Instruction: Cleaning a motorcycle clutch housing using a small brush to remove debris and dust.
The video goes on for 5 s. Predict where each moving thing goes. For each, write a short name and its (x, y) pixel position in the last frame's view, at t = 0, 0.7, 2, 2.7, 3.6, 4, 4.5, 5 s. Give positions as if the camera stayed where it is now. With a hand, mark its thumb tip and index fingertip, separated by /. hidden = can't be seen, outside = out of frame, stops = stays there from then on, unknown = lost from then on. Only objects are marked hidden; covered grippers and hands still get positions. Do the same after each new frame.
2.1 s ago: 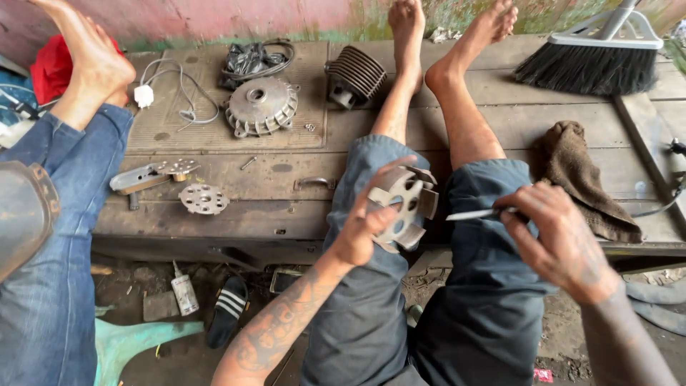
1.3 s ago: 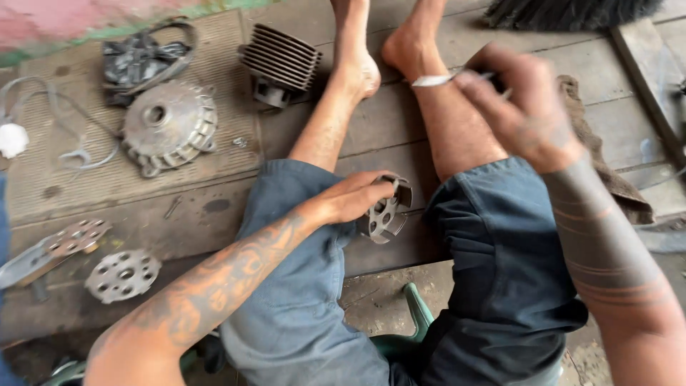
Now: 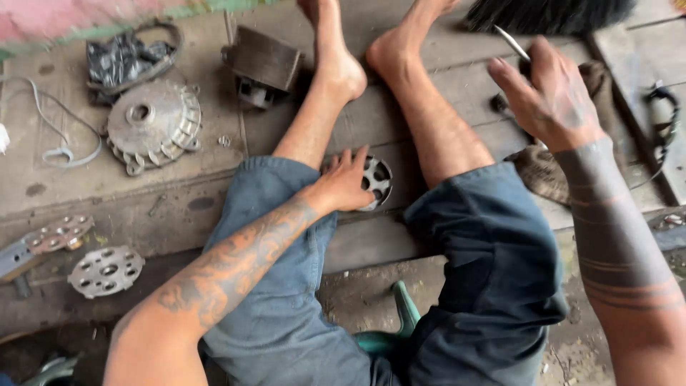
small scraping knife with dark handle: (523, 56) (401, 162) (394, 167) (395, 175) (394, 171) (396, 163) (393, 165) (391, 168)
left hand: (370, 193)/(364, 144) (357, 215)/(367, 147) (372, 219)/(372, 152) stops
right hand: (495, 62)/(533, 80) (396, 168)/(407, 157) (391, 168)/(400, 159) (389, 182)/(392, 166) (388, 180)/(389, 164) (389, 169)/(394, 156) (388, 176)/(390, 161) (386, 174)/(389, 162)

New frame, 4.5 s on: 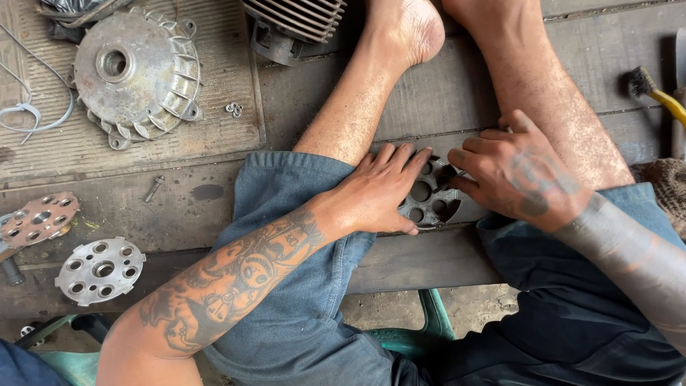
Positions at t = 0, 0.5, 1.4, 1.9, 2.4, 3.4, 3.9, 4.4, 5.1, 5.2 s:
round metal clutch housing with holes: (426, 192) (424, 192) (432, 177) (434, 176) (432, 183) (423, 198) stops
small scraping knife with dark handle: (457, 176) (453, 181) hidden hidden hidden (440, 214) (439, 215) (451, 187) (474, 154) (478, 162)
left hand: (413, 237)/(427, 149) (413, 237)/(426, 148) (425, 224)/(440, 144) (422, 219)/(440, 149) (426, 226)/(437, 145) (404, 238)/(436, 155) (408, 240)/(432, 156) (400, 239)/(441, 150) (411, 239)/(429, 149) (415, 236)/(426, 149)

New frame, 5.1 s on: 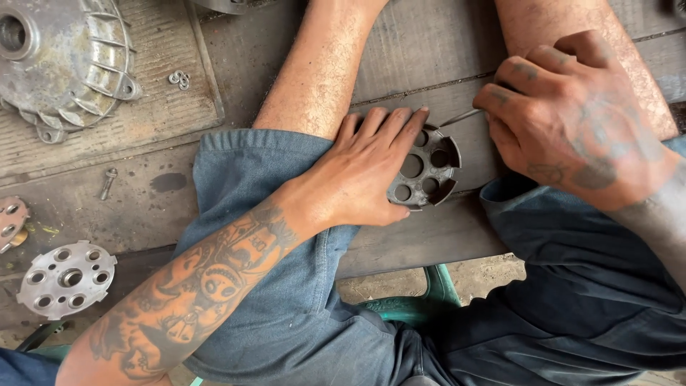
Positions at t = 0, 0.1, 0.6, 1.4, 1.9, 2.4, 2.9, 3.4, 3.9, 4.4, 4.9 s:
small scraping knife with dark handle: (477, 112) (483, 121) (474, 113) (468, 113) (468, 116) (461, 119) (462, 121) (464, 121) (467, 120) hidden hidden
right hand: (489, 97)/(502, 108) (492, 110)/(507, 114) (478, 110)/(487, 103) (474, 101)/(491, 115) (471, 104)/(490, 117) (480, 102)/(486, 116) (481, 99)/(491, 121) (476, 100)/(486, 125) (470, 129)/(459, 109) (450, 116)/(476, 124) (451, 114)/(473, 124)

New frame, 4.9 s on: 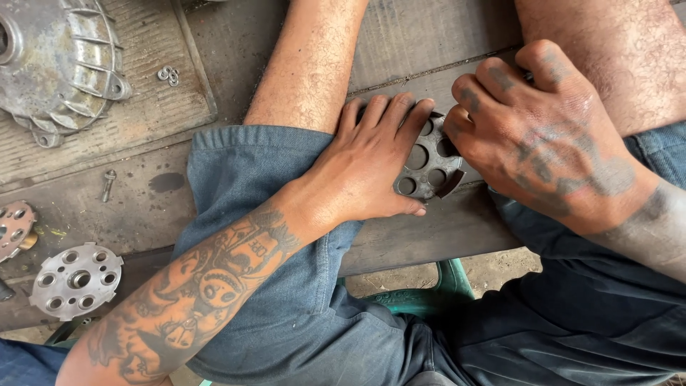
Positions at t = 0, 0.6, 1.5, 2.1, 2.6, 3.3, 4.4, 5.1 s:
small scraping knife with dark handle: hidden (468, 121) hidden hidden hidden hidden (420, 172) (415, 150)
left hand: (421, 216)/(427, 102) (406, 216)/(420, 99) (404, 209)/(418, 103) (404, 219)/(417, 99) (405, 214)/(419, 98) (404, 211)/(418, 99) (376, 198)/(409, 107) (379, 196)/(406, 112)
right hand: (454, 103)/(479, 112) (470, 113)/(484, 110) (467, 141)/(456, 137) (441, 164)/(427, 156) (464, 151)/(437, 143) (457, 157)/(452, 160) (450, 184)/(437, 175) (431, 160)/(426, 149)

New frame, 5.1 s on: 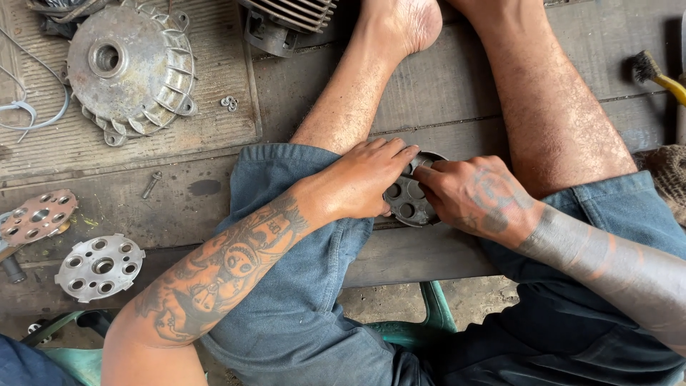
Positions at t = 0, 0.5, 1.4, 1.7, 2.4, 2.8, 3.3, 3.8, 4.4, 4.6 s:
left hand: (386, 216)/(413, 150) (385, 217)/(414, 151) (401, 197)/(416, 162) (403, 197)/(419, 166) (383, 219)/(413, 154) stops
right hand: (432, 188)/(427, 179) (435, 187)/(433, 181) (440, 171)/(438, 174) (440, 184)/(438, 185) (426, 192)/(436, 196) (424, 190)/(433, 191) (429, 185)/(433, 184) stops

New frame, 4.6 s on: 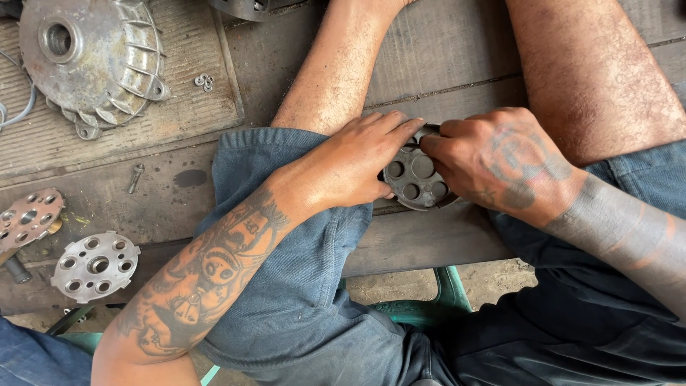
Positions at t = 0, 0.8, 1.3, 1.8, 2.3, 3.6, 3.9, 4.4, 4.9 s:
small scraping knife with dark handle: (421, 145) (417, 160) (414, 164) (414, 162) hidden (415, 162) (418, 154) (512, 87) outside
left hand: (390, 199)/(419, 121) (388, 200)/(419, 122) (390, 199)/(420, 122) (389, 199)/(419, 123) (389, 199)/(419, 123) (389, 198)/(418, 121) (389, 197)/(419, 120) (388, 195)/(419, 118) (396, 163)/(427, 88)
right hand: (442, 155)/(441, 155) (435, 159)/(438, 160) (432, 160)/(443, 169) (431, 160)/(434, 165) (431, 159)/(438, 161) (429, 167)/(437, 164) (432, 160)/(437, 159) (438, 150)/(444, 152) outside

